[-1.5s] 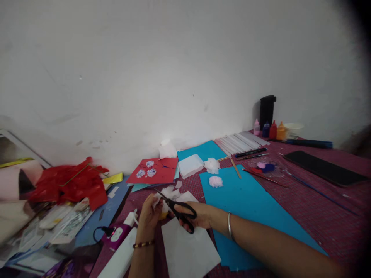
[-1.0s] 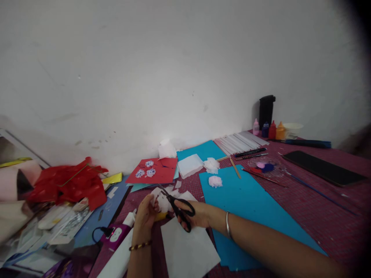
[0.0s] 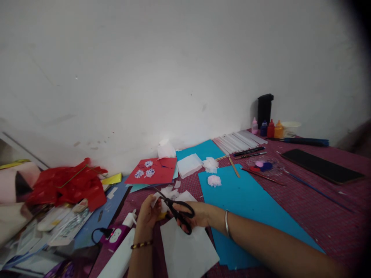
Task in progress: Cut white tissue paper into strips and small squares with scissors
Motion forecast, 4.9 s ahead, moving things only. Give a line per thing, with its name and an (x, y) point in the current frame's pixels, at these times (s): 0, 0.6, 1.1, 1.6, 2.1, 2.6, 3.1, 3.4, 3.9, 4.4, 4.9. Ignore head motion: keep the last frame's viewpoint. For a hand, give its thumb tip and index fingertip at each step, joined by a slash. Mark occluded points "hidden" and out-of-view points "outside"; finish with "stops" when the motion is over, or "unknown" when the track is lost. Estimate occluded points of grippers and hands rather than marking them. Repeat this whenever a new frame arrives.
black-handled scissors: (174, 208) (175, 206) (174, 208) (173, 206) (174, 205) (172, 208) (182, 201) (226, 188) (244, 189) (243, 188) (279, 201)
white tissue sheet: (186, 197) (186, 197) (186, 197) (186, 197) (186, 197) (186, 197) (186, 197) (186, 197) (196, 208) (195, 206) (216, 197)
right hand: (172, 203)/(175, 215) (172, 203)/(176, 213) (172, 204)/(174, 217) (171, 203)/(173, 213) (176, 194)/(172, 213) (177, 195)/(170, 218) (188, 199)/(184, 213) (236, 192)/(224, 195) (248, 193)/(244, 197) (247, 192)/(245, 197) (305, 217)/(279, 199)

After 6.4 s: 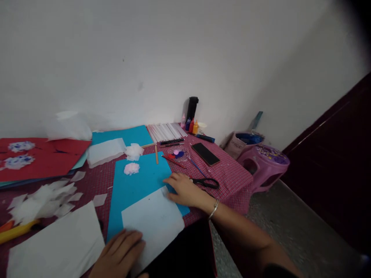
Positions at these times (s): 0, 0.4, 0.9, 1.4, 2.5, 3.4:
white tissue sheet: (152, 224) (157, 226) (154, 227) (156, 228) (143, 211) (130, 207)
left hand: (141, 269)/(145, 245) (149, 212)/(152, 200) (155, 196)/(156, 193) (148, 208)/(148, 203) (129, 202)/(133, 186) (114, 178)/(112, 185)
right hand: (168, 196)/(163, 183) (167, 191)/(163, 186) (169, 188)/(166, 189) (165, 203)/(160, 185) (134, 187)/(135, 192) (135, 176)/(133, 174)

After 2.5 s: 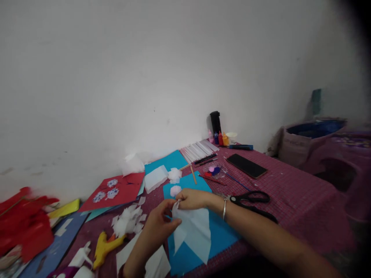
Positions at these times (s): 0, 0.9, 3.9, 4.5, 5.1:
white tissue sheet: (192, 230) (180, 225) (209, 229) stops
thin white tissue layer: hidden (165, 259) (150, 262) (146, 248) (146, 248)
left hand: (179, 221)/(179, 206) (165, 200)/(164, 206) (157, 248)/(154, 240) (206, 200)/(204, 202) (206, 199)/(204, 199)
right hand: (180, 208)/(182, 212) (179, 197)/(177, 195) (234, 218)/(227, 215) (234, 216)/(224, 208) (222, 214)/(214, 202)

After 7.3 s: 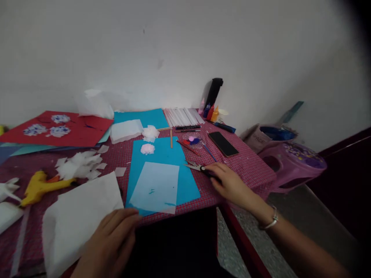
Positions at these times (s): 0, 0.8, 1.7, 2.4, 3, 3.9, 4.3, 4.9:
black-handled scissors: (206, 171) (231, 182) (202, 230) (193, 222) (186, 219) (182, 214) (179, 213) (175, 205)
white tissue sheet: (155, 188) (156, 185) (158, 193) (156, 196) (157, 196) (157, 196) (157, 197) (157, 190)
left hand: (133, 226)/(144, 217) (166, 211)/(170, 209) (161, 231)/(169, 224) (162, 234)/(170, 227) (165, 235)/(172, 230) (168, 240)/(175, 237) (168, 240)/(176, 236) (117, 197)/(120, 201)
right hand: (213, 179)/(203, 170) (220, 182)/(212, 171) (211, 240)/(193, 228) (193, 230)/(185, 226) (183, 226)/(184, 228) (175, 224)/(172, 220) (169, 223)/(172, 220) (165, 214)/(167, 214)

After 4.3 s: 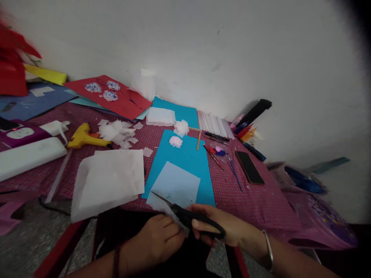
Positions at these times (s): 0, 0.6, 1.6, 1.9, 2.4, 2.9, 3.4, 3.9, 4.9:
black-handled scissors: (185, 215) (186, 206) (165, 134) (156, 131) (140, 121) stops
long white tissue strip: hidden (148, 185) (119, 94) (115, 100) (113, 100) (113, 102) (113, 101) (114, 103) (117, 106)
left hand: (182, 238)/(188, 237) (160, 176)/(161, 181) (129, 89)/(124, 89) (122, 90)/(118, 88) (124, 86)/(125, 90) (123, 84)/(124, 86) (122, 85)/(123, 87) (123, 90)/(124, 91) (121, 93)/(123, 94)
right hand: (191, 223)/(185, 219) (191, 212)/(183, 212) (172, 139)/(166, 126) (162, 136)/(156, 121) (142, 129)/(139, 126) (140, 132)/(139, 127) (137, 134)/(135, 128) (138, 134)/(139, 124) (138, 133)/(140, 128)

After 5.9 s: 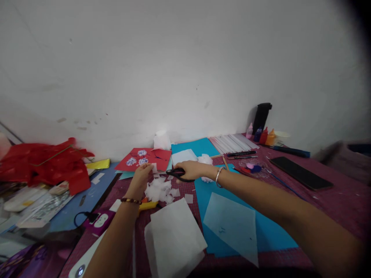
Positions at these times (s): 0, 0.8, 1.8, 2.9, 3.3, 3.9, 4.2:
black-handled scissors: (174, 173) (174, 175) (175, 177) (200, 173) (213, 180) (191, 180) (182, 182)
long white tissue strip: (154, 168) (154, 169) (147, 177) (170, 175) (184, 172) (167, 175) (162, 176)
left hand: (154, 163)/(155, 162) (155, 163)/(155, 162) (147, 170)/(150, 169) (171, 169)/(171, 169) (185, 168)/(184, 170) (167, 171)/(168, 171) (160, 174)/(162, 174)
right hand: (177, 183)/(176, 174) (177, 184)/(176, 177) (176, 187)/(176, 179) (203, 184)/(201, 178) (215, 191)/(210, 182) (193, 191)/(192, 185) (185, 191)/(185, 187)

